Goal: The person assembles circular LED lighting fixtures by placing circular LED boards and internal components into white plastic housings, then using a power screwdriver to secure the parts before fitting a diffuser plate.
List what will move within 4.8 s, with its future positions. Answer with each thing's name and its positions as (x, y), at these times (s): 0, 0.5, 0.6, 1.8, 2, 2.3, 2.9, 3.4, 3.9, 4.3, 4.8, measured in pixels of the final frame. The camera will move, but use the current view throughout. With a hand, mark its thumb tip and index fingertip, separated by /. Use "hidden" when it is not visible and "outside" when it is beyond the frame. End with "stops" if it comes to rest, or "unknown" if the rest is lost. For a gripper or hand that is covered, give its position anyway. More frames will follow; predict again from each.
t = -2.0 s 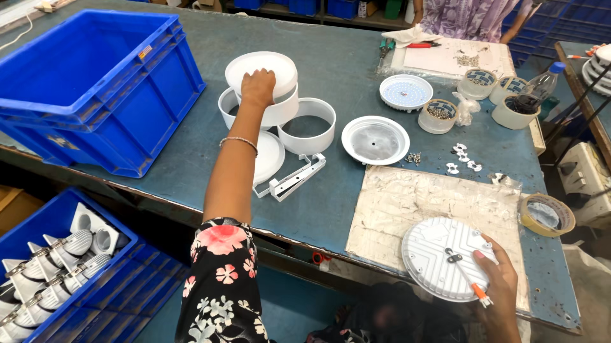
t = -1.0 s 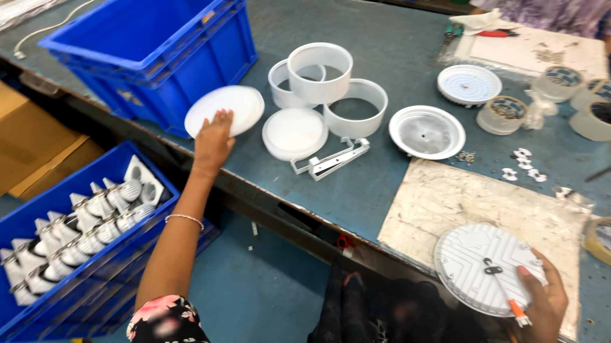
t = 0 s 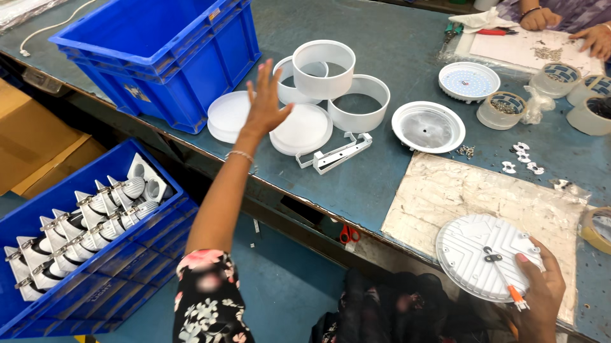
white housing ring: (324, 69) (331, 70) (339, 64) (474, 258) (482, 266) (485, 256) (486, 254) (487, 255) (492, 258) (497, 260) (499, 264)
round white LED board with orange connector: (490, 256) (507, 259) (509, 263) outside (575, 275) (521, 257) (492, 255) (515, 258) (525, 261) (520, 265) (512, 269)
left hand: (293, 108)/(278, 69) (336, 78)/(338, 71) (341, 71)/(339, 65) (444, 233)/(434, 216) (438, 230)/(437, 217) (434, 226)/(438, 216) (439, 224)/(440, 212) (437, 225)/(439, 214) (438, 227)/(444, 216) (440, 228)/(449, 218) (442, 228)/(449, 219)
right hand: (520, 259)/(526, 241) (519, 257)/(527, 238) (516, 258)/(525, 239) (579, 266)/(593, 250) (526, 236)/(544, 230) (503, 232)/(517, 229) (504, 235)/(522, 225) (513, 256)/(521, 237) (492, 262)/(506, 269) (490, 266)/(495, 268) (471, 261)/(490, 270)

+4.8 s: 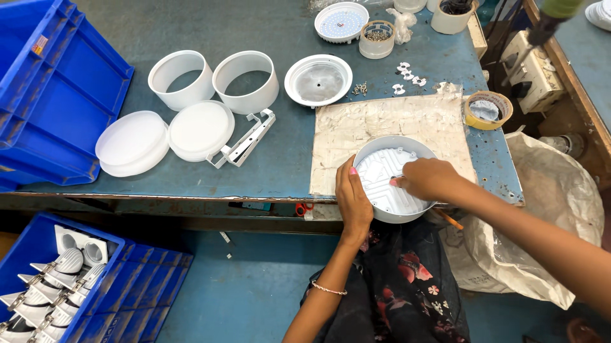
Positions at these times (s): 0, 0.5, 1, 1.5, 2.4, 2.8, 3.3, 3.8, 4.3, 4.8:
white housing ring: (395, 179) (394, 178) (394, 178) (400, 160) stops
round white LED board with orange connector: (392, 181) (390, 181) (399, 165) stops
white metal mounting bracket: (251, 138) (251, 138) (251, 138) (251, 138) (255, 114) (294, 112) (418, 149) (416, 149) (398, 149) (401, 152)
left hand: (351, 168)/(357, 155) (351, 167)/(355, 153) (363, 153)/(364, 133) (316, 133)/(294, 119) (243, 106)/(251, 108) (287, 107)/(288, 104) (416, 145)/(408, 140) (411, 145)/(406, 141) (426, 183)/(417, 178) (424, 181)/(418, 187)
right hand: (392, 183)/(411, 182) (395, 179)/(412, 183) (447, 160)/(457, 160) (458, 140)/(444, 143) (475, 152)/(458, 155) (507, 147)/(493, 150) (445, 192)/(442, 175) (437, 168)/(434, 162) (419, 163)/(416, 158) (420, 165)/(417, 166)

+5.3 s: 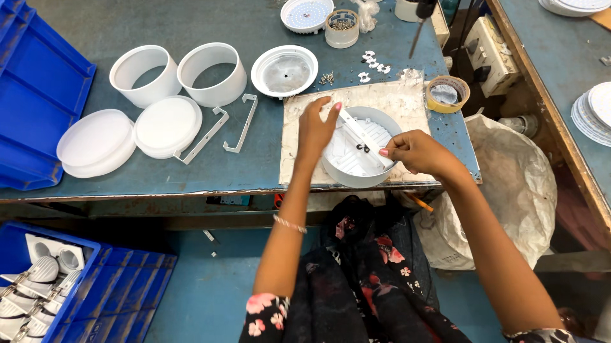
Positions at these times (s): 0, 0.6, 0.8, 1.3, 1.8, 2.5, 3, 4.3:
white housing ring: (363, 148) (364, 148) (364, 146) (365, 146) (364, 148) (364, 161) (360, 157) (357, 144)
white metal mounting bracket: (365, 138) (364, 141) (364, 141) (364, 140) (363, 142) (377, 147) hidden hidden
left hand: (339, 102)/(329, 98) (348, 108)/(353, 113) (346, 107)/(351, 112) (344, 113)/(338, 115) (341, 106)/(332, 93) (373, 172)/(362, 133) (370, 165)/(361, 121) (372, 172)/(355, 125)
right hand: (381, 154)/(388, 164) (378, 158)/(387, 167) (380, 156)/(386, 164) (380, 156)/(385, 163) (380, 156)/(389, 166) (396, 180)/(383, 142) (367, 183)/(365, 132) (360, 174)/(367, 122)

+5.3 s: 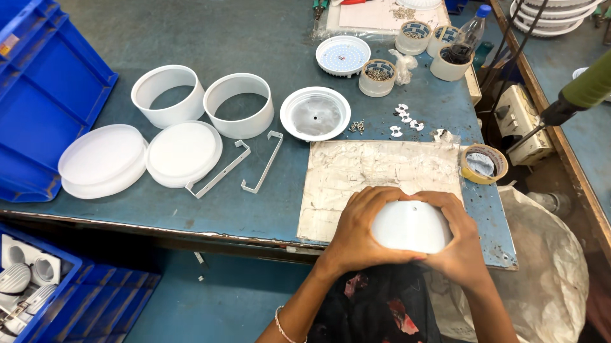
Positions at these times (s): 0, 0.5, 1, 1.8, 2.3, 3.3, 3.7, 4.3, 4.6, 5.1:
left hand: (419, 259)/(405, 200) (420, 262)/(404, 203) (412, 264)/(401, 205) (414, 260)/(398, 204) (410, 252)/(395, 198) (417, 244)/(401, 190) (417, 245)/(401, 190) (416, 244)/(401, 188) (416, 245)/(401, 190) (418, 248)/(403, 195)
right hand: (406, 249)/(418, 200) (404, 255)/(418, 203) (396, 258)/(408, 203) (370, 128)/(367, 123) (366, 123)/(367, 121) (420, 192)/(417, 198) (417, 191)/(422, 196) (413, 192)/(411, 197) stops

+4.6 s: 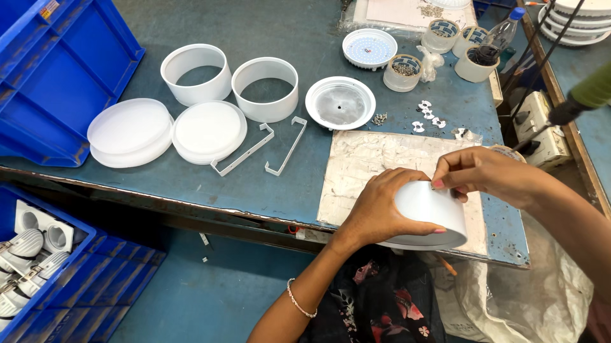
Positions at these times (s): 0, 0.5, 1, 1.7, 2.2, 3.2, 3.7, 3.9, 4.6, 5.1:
white housing ring: (427, 214) (426, 220) (420, 222) (395, 204) (398, 208) (393, 203) stops
round white LED board with orange connector: hidden hidden (416, 249) (391, 206) (399, 210) (387, 207) stops
white metal mounting bracket: hidden hidden hidden (389, 195) (402, 204) (391, 199) (390, 198) (390, 199) (379, 188) (382, 185)
small metal screw: (432, 184) (432, 187) (456, 177) hidden hidden hidden hidden hidden hidden hidden
left hand: (438, 234)/(426, 181) (440, 236)/(427, 185) (430, 233)/(417, 186) (413, 247)/(431, 231) (397, 218)/(389, 193) (367, 167)/(370, 164) (367, 166)/(370, 162) (364, 167)/(370, 163) (359, 176)/(366, 165) (366, 165)/(369, 166)
right hand: (436, 186)/(439, 192) (436, 184)/(436, 190) (464, 177)/(459, 178) (448, 212)/(452, 207) (449, 211)/(452, 206) (410, 230)/(413, 217) (410, 228)/(412, 220) (404, 225)/(412, 211) (376, 193)/(372, 174) (376, 186)/(374, 169)

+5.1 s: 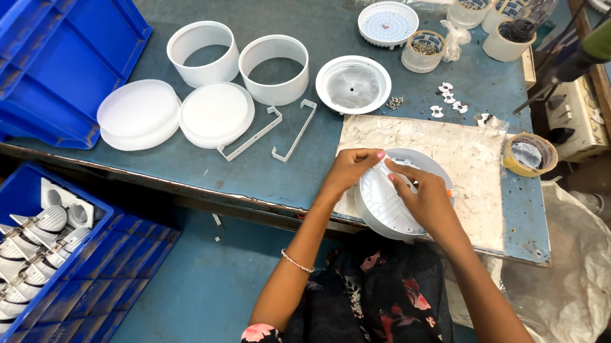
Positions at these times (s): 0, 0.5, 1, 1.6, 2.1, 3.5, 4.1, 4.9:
round white LED board with orange connector: (390, 197) (390, 197) (390, 197) (390, 197) (400, 197) (405, 208) stops
white metal mounting bracket: (395, 176) (397, 176) (436, 162) (455, 168) hidden (433, 189) (414, 186) (415, 191)
left hand: (379, 155)/(383, 155) (382, 155)/(384, 157) (380, 174)/(373, 165) (381, 171)/(368, 165) (380, 154)/(389, 151) (365, 153)/(382, 151) (376, 163)/(381, 152) (448, 230)/(430, 236)
right hand: (389, 178)/(388, 160) (392, 180)/(390, 160) (430, 166)/(431, 144) (444, 174)/(438, 171) (410, 201)/(422, 189) (416, 169)/(415, 178) (401, 168)/(399, 174) (396, 170)/(397, 178)

